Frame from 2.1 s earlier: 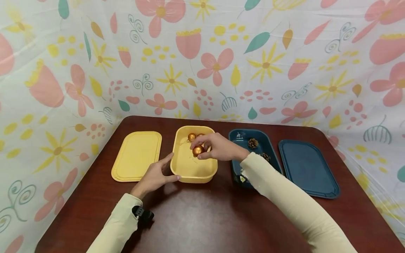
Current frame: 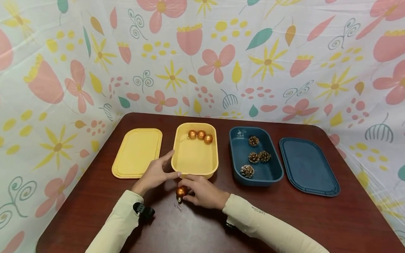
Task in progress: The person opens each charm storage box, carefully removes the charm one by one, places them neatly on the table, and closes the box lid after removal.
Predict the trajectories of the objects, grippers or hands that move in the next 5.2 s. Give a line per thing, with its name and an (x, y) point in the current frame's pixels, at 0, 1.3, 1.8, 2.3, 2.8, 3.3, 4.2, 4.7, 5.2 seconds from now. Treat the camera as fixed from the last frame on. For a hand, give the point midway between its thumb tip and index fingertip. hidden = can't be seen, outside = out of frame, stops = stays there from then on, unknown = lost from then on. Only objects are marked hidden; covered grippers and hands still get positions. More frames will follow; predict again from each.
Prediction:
right hand: (187, 194) (188, 193) (187, 193) (187, 190) (190, 173) (191, 132) (199, 126) (196, 130) (195, 133)

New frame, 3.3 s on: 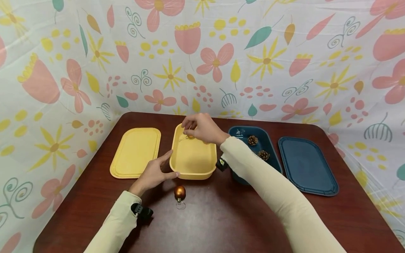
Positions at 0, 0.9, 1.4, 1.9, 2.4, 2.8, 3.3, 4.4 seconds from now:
golden ball ornament: (190, 134) (190, 134) (190, 134) (189, 134) (187, 135) (189, 133) (188, 128) (195, 158)
right hand: (189, 131) (197, 126) (195, 130) (194, 132) (193, 134) (194, 133) (192, 129) (199, 160)

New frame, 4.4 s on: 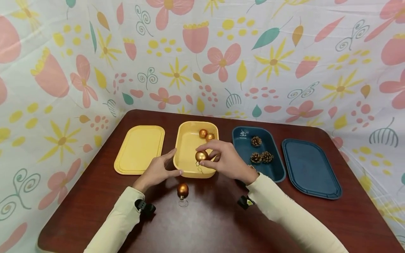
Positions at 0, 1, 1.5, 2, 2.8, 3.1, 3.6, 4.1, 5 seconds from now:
golden ball ornament: (201, 156) (196, 191) stops
right hand: (205, 159) (201, 192) (200, 193) (200, 193) (200, 192) (200, 192) (203, 185) (203, 138) (207, 125)

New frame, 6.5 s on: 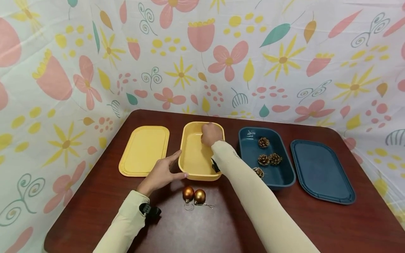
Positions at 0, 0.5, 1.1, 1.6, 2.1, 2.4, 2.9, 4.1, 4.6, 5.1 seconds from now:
golden ball ornament: hidden (200, 135) (201, 131) (204, 133) (206, 139) (209, 145) (218, 154) (217, 189) (215, 196) (214, 197)
right hand: (212, 136) (209, 135) (207, 130) (208, 134) (210, 139) (212, 145) (220, 157) (220, 192) (219, 198) (218, 199)

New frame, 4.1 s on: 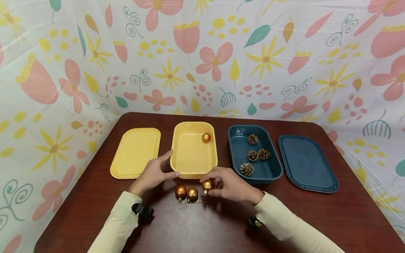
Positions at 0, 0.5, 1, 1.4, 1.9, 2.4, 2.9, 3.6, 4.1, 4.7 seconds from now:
golden ball ornament: (207, 185) (206, 192) stops
right hand: (210, 188) (210, 194) (209, 195) (208, 195) (208, 196) (208, 195) (209, 195) (211, 192) (212, 181) (209, 145)

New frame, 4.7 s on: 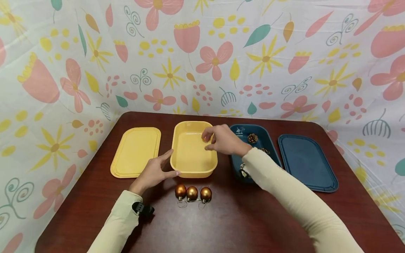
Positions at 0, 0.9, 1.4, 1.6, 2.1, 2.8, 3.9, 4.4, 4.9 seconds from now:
golden ball ornament: (206, 137) (206, 137) (206, 137) (206, 137) (203, 139) (201, 137) (201, 135) (206, 152) (214, 166)
right hand: (209, 144) (207, 130) (212, 132) (213, 133) (211, 137) (209, 137) (203, 141) (210, 155) (218, 169)

